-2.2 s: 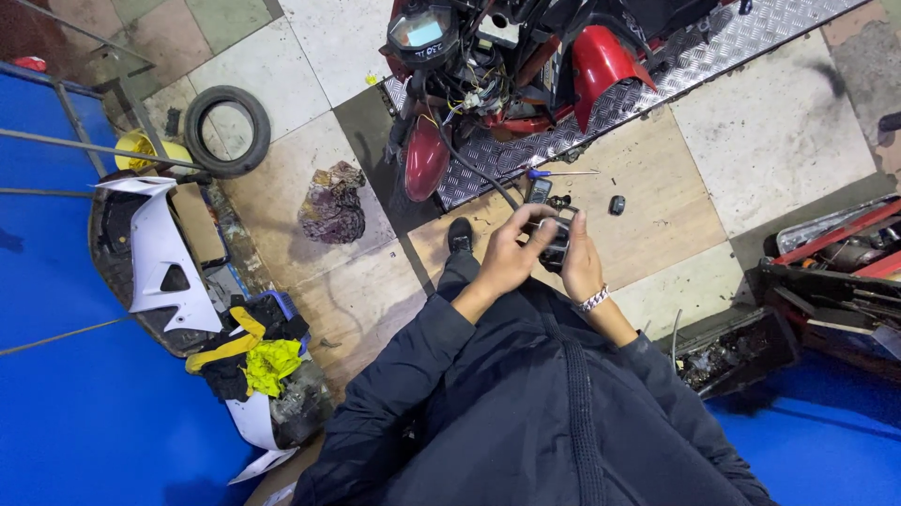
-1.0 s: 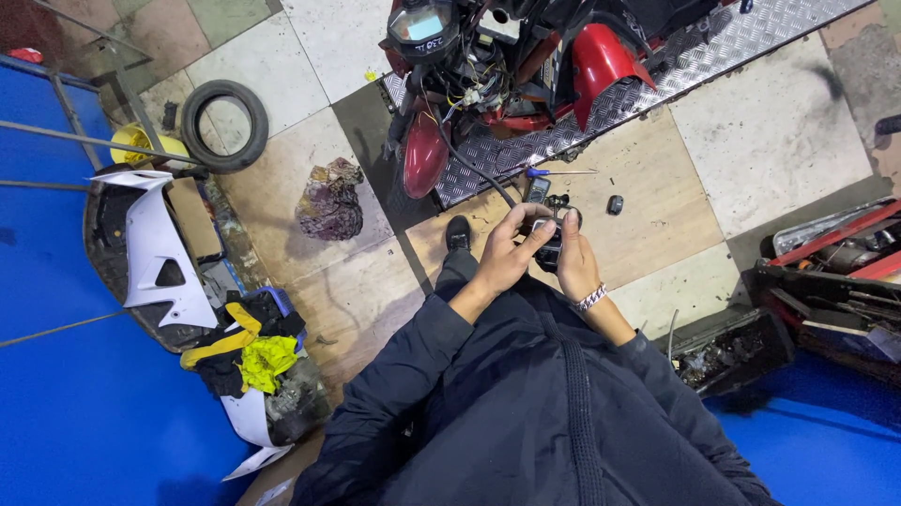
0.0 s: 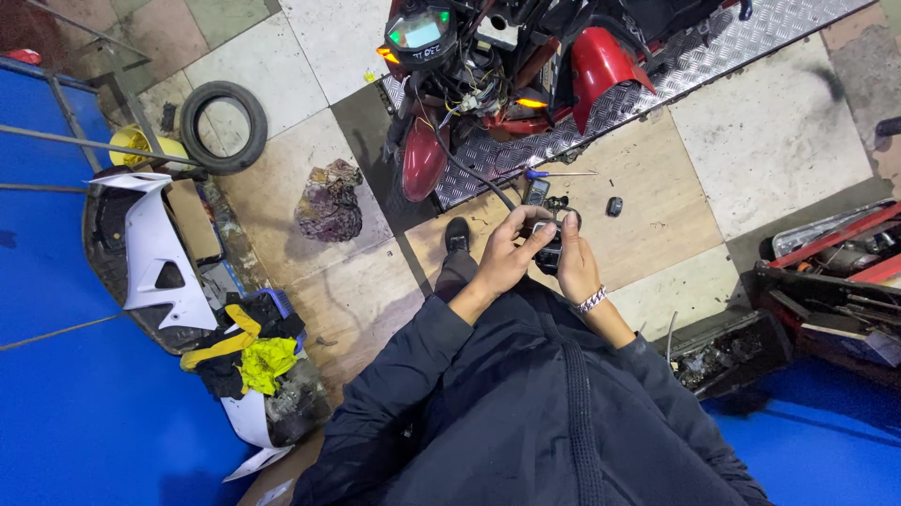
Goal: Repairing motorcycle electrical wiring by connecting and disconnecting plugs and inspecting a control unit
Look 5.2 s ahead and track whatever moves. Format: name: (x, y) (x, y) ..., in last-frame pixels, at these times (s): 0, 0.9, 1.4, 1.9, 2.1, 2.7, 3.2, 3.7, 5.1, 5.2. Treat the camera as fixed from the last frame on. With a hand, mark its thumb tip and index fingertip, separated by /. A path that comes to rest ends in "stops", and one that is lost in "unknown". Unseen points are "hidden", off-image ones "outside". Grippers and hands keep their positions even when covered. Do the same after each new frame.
black handlebar switch unit with cable: (548, 246) (550, 245) (557, 257) (544, 291) (540, 288) hidden hidden hidden hidden hidden
white plug with multicolored wires: hidden hidden hidden hidden hidden (486, 129) (491, 120) (496, 106) stops
left hand: (554, 226)/(549, 214) (557, 226)/(553, 212) (571, 245)/(561, 220) (474, 178)/(468, 183) (466, 138)/(464, 146) (485, 146)/(486, 148) (486, 129)/(480, 122) (486, 92)/(488, 90) (486, 93)/(487, 98) (487, 94)/(486, 100)
right hand: (570, 219)/(541, 255) (572, 218)/(547, 256) (563, 229)/(550, 268) (539, 307)/(536, 277) (534, 304)/(526, 274) (505, 179)/(504, 177) (487, 125)/(487, 119) (496, 118)/(489, 117) (494, 115)/(486, 112) (490, 108)/(481, 106)

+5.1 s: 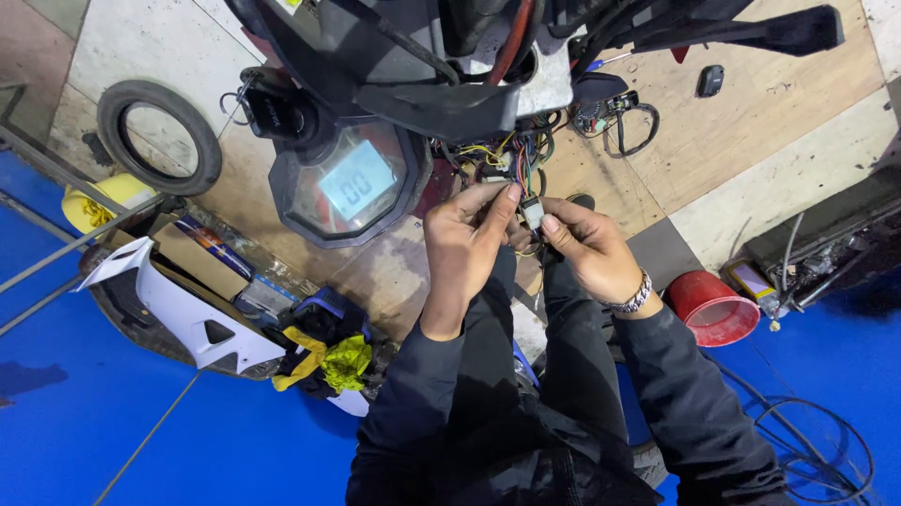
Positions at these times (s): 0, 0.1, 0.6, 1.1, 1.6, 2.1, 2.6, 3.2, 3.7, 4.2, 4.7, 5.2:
white plug with multicolored wires: (532, 214) (532, 213) (531, 212) (533, 204) (534, 200) (538, 205) (535, 201) (533, 198) (531, 199) (528, 196) (526, 195) (518, 195)
left hand: (520, 191)/(521, 188) (520, 187)/(520, 188) (516, 184)/(516, 188) (525, 190)/(521, 188) (521, 186)/(520, 183) (521, 186)/(519, 179) (525, 181)/(520, 177) (528, 180)/(514, 175) (529, 174)/(517, 171) (528, 179)/(524, 173) (521, 174)/(514, 171) (516, 171)/(511, 162)
right hand: (541, 215)/(523, 197) (534, 218)/(512, 202) (535, 219)/(517, 199) (533, 214)/(527, 183) (531, 206)/(533, 181) (536, 177)/(532, 174) (531, 183)/(535, 169) (535, 182)/(535, 168) (532, 184)/(537, 170) (540, 171)/(540, 162) (540, 177)/(539, 164) (521, 184)/(523, 181)

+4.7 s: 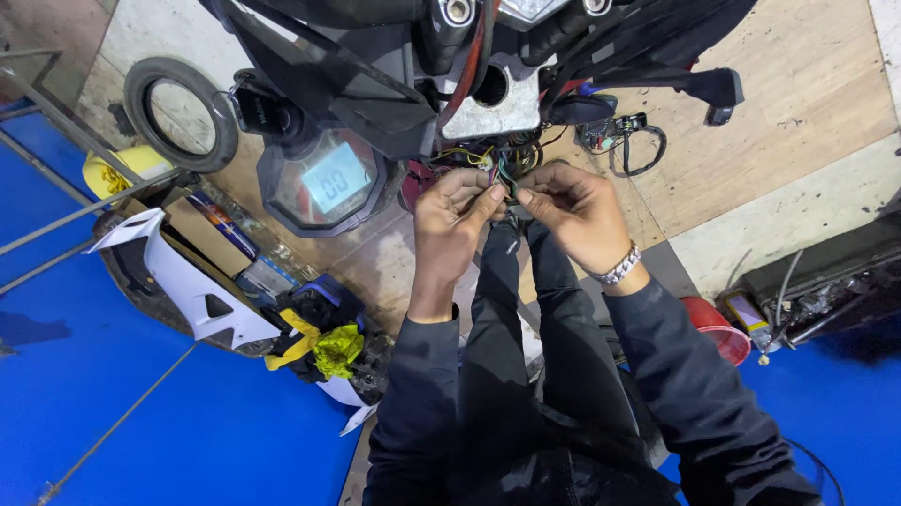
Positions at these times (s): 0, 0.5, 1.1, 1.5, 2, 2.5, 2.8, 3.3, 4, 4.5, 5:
right hand: (518, 193)/(519, 181) (501, 197)/(505, 194) (509, 190)/(519, 180) (507, 215)/(517, 194) (511, 212)/(516, 193) (520, 214)/(522, 197) (525, 215)/(526, 197) (519, 203)/(522, 193) (507, 204)/(522, 190) (513, 203)/(528, 190) (522, 203)/(533, 196)

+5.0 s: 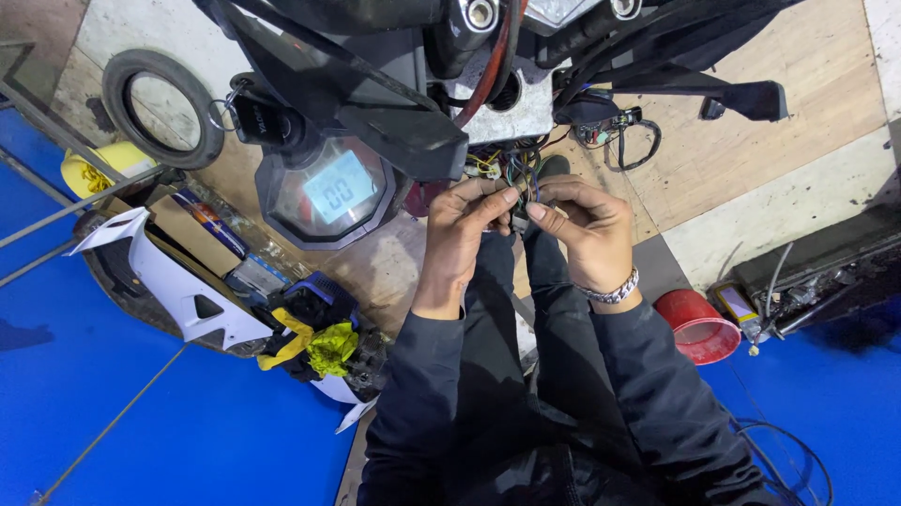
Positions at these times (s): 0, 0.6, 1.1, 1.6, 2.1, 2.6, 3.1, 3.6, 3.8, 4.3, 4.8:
white plug with multicolored wires: (518, 219) (518, 221) (525, 217) (531, 212) (540, 210) (542, 204) (541, 202) (539, 198) (537, 198) (534, 196) (525, 219)
right hand: (527, 206)/(538, 199) (532, 204)/(539, 192) (535, 201)/(540, 191) (519, 223)/(543, 195) (532, 213)/(550, 192) (531, 206)/(546, 183) (530, 210)/(544, 184) (532, 204)/(537, 174) (531, 204)/(537, 177) (532, 197)/(537, 167) (571, 202)/(582, 181)

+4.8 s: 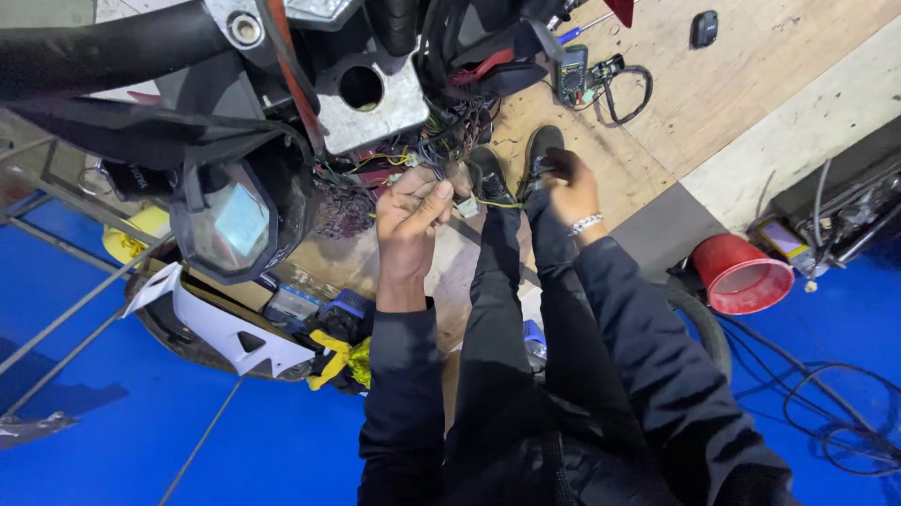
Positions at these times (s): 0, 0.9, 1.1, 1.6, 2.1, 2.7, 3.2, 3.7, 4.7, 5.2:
black handlebar switch unit with cable: (558, 164) (600, 191) (616, 159) (569, 191) (564, 194) (567, 180) (518, 196) (501, 194) stops
left hand: (444, 187)/(449, 174) (443, 192)/(451, 181) (442, 188)/(447, 178) (446, 184)/(448, 170) (450, 185)/(450, 171) (452, 184)/(452, 169) (505, 239)/(465, 155) (475, 189)/(466, 166) (475, 186)/(466, 167) (476, 175)/(472, 180)
right hand: (543, 174)/(550, 150) (587, 202)/(596, 190) (628, 163)/(631, 181) (573, 235)/(610, 183) (599, 229)/(606, 189) (608, 205)/(598, 175) (553, 173)/(559, 195) (530, 173)/(532, 172) (524, 184)/(512, 191) (523, 185)/(510, 188)

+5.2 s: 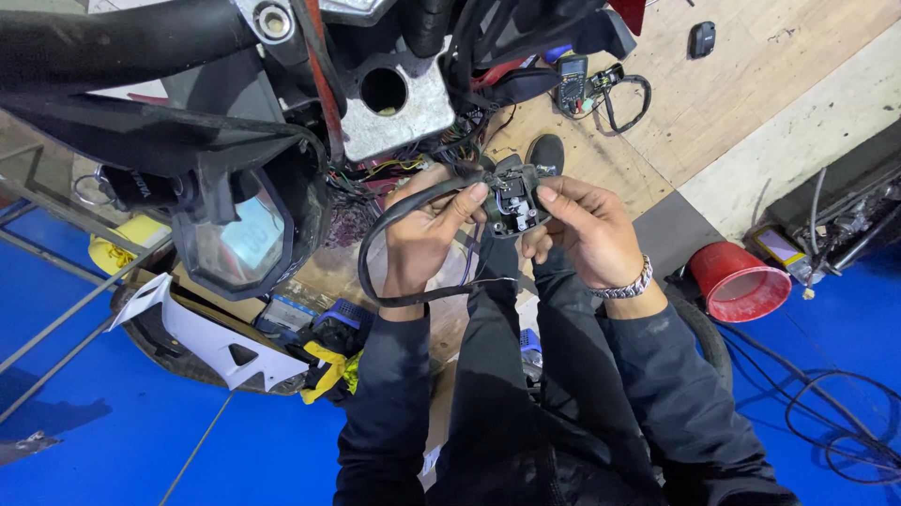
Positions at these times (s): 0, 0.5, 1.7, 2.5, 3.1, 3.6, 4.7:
black handlebar switch unit with cable: (514, 200) (515, 200) (538, 222) (539, 230) (553, 244) (563, 258) (511, 222)
white plug with multicolored wires: hidden hidden (484, 206) (483, 203) (487, 205) (491, 202) (467, 216)
left hand: (494, 181)/(489, 187) (487, 184)/(481, 186) (474, 199)/(481, 170) (475, 205)/(478, 163) (487, 205)/(484, 159) (481, 209)/(481, 163) (449, 191)/(462, 184)
right hand: (540, 193)/(526, 195) (536, 187)/(526, 156) (527, 203)/(531, 169) (538, 219)/(538, 180) (552, 227)/(552, 193) (564, 233)/(563, 195) (474, 231)/(472, 204)

